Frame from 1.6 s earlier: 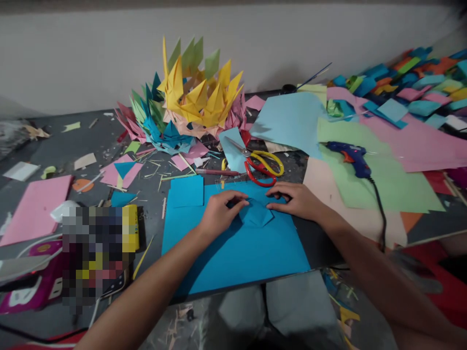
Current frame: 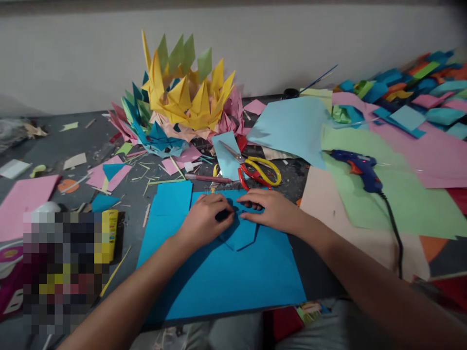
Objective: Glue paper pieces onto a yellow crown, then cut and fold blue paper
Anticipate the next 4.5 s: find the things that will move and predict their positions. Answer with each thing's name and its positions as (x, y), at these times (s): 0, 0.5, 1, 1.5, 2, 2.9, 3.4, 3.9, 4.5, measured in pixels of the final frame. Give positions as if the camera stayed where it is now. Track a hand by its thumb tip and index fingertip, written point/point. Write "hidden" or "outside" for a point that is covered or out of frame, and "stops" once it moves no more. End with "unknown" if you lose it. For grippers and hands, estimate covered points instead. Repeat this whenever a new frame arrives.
left hand: (234, 214)/(234, 215) (230, 214)/(232, 216) (230, 221)/(227, 224) (226, 224)/(228, 218) (223, 221)/(220, 223) (223, 225)/(227, 225) (227, 224)/(227, 225) (235, 232)/(234, 230) (234, 245)/(235, 245)
right hand: (242, 214)/(235, 207) (242, 216)/(234, 214) (240, 223)/(235, 217) (241, 227)/(247, 228) (240, 224)/(233, 218) (236, 224)/(230, 217) (251, 243)/(243, 236) (245, 242)/(243, 242) (247, 242)/(242, 240)

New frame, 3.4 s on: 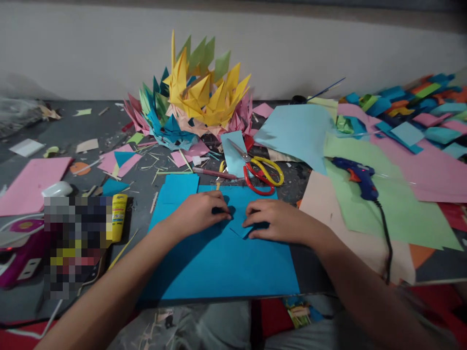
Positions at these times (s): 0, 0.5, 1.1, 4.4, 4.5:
left hand: (229, 216)/(229, 217) (236, 224)/(235, 223) (235, 235)/(235, 236) (239, 230)/(246, 221) (242, 227)/(249, 220)

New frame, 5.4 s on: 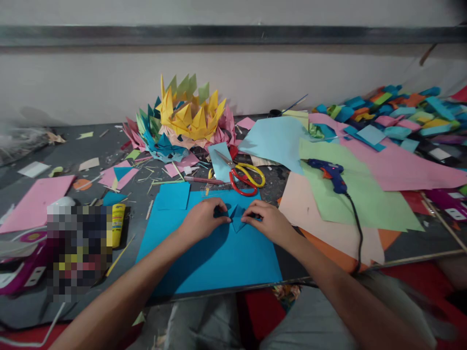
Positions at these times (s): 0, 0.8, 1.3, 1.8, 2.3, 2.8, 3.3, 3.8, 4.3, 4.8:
folded blue paper piece: (236, 217) (238, 216) (239, 213) (241, 217) (241, 218) (241, 220) (244, 220) (245, 220) (241, 222) (242, 219)
left hand: (229, 218)/(225, 214) (235, 213)/(233, 216) (236, 215)/(234, 206) (230, 213)/(234, 213) (231, 221)/(239, 218) (230, 227)/(235, 222) (238, 241)/(246, 220) (235, 235)/(238, 221) (236, 222)/(236, 221) (239, 221)/(237, 221)
right hand: (242, 216)/(244, 220) (243, 216)/(241, 211) (241, 216)/(242, 210) (249, 213)/(240, 212) (257, 220)/(245, 218) (252, 224)/(241, 219) (256, 231)/(242, 218) (258, 223)/(248, 217) (244, 225)/(239, 224) (245, 222)/(245, 224)

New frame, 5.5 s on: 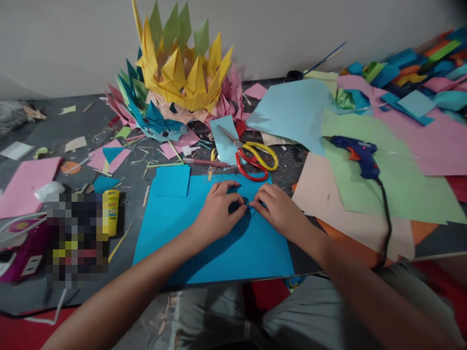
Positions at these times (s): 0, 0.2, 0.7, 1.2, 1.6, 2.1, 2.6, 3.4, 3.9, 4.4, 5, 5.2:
folded blue paper piece: (247, 205) (248, 206) (248, 205) (252, 203) (275, 193) (280, 189) (278, 186) (276, 185) (280, 185) stops
small blue paper square: hidden hidden hidden hidden hidden hidden (178, 180) (208, 175) (243, 196) (243, 202) stops
left hand: (245, 205)/(243, 208) (244, 204)/(242, 208) (243, 204)/(247, 198) (236, 198)/(235, 178) (184, 189)/(172, 160) unknown
right hand: (250, 203)/(254, 207) (250, 203)/(255, 207) (249, 201)/(257, 205) (248, 207)/(248, 202) (267, 195)/(268, 195) (276, 189)/(275, 190) (277, 187)/(275, 189) (266, 192)/(263, 180) (255, 197)/(250, 195) (262, 207)/(246, 203) (259, 209)/(245, 206) (259, 207)/(244, 208)

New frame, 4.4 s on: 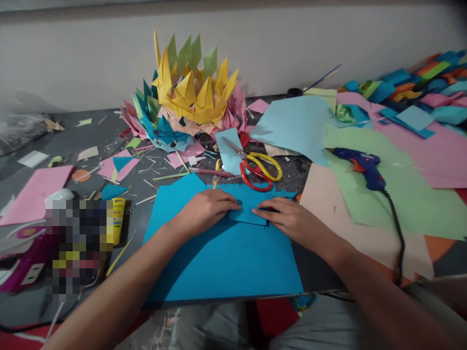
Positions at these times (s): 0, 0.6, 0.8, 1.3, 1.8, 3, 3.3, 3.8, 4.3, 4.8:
small blue paper square: (248, 212) (246, 210) (246, 210) (246, 211) (246, 211) (246, 214) (246, 217) (244, 213) (251, 222) (256, 234)
left hand: (232, 207)/(241, 209) (232, 210)/(240, 212) (232, 211)/(239, 213) (232, 211)/(239, 213) (231, 211)/(239, 213) (241, 224)/(247, 217) (229, 216)/(236, 213) (240, 227)/(241, 204) (245, 220)/(244, 210) (244, 219)/(241, 225)
right hand: (267, 217)/(251, 213) (265, 219)/(250, 216) (265, 218)/(250, 218) (265, 219)/(250, 222) (265, 220)/(250, 224) (261, 225)/(251, 224) (268, 224)/(258, 223) (269, 219)/(262, 216) (253, 219)/(251, 218) (260, 213)/(263, 221)

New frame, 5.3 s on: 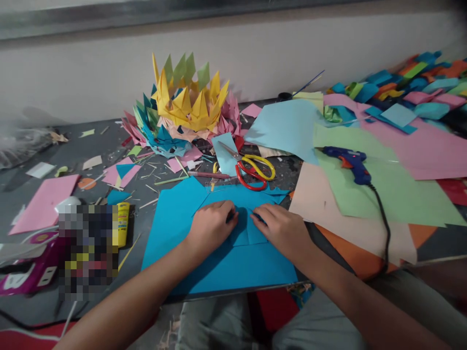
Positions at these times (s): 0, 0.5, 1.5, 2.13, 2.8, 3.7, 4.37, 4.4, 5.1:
left hand: (235, 214)/(231, 216) (242, 226)/(244, 223) (244, 228)/(246, 228) (245, 228)/(243, 228) (246, 233)/(250, 220) (239, 242)/(234, 231) (253, 237)/(246, 232) (254, 237)/(247, 233) (251, 232)/(253, 230)
right hand: (256, 216)/(255, 217) (259, 223)/(249, 218) (258, 226)/(249, 221) (257, 225)/(249, 221) (253, 226)/(253, 227) (253, 221)/(244, 206) (256, 238)/(253, 237) (257, 237)/(254, 237) (257, 221)/(262, 226)

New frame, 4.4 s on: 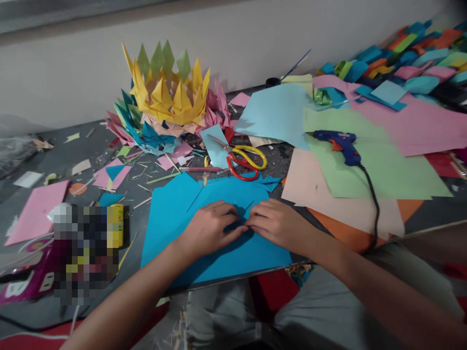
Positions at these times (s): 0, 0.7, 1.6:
left hand: (246, 226)/(240, 223) (244, 222)/(246, 220) (240, 236)/(242, 233)
right hand: (250, 227)/(248, 227) (250, 211)/(255, 216) (258, 213)/(260, 208)

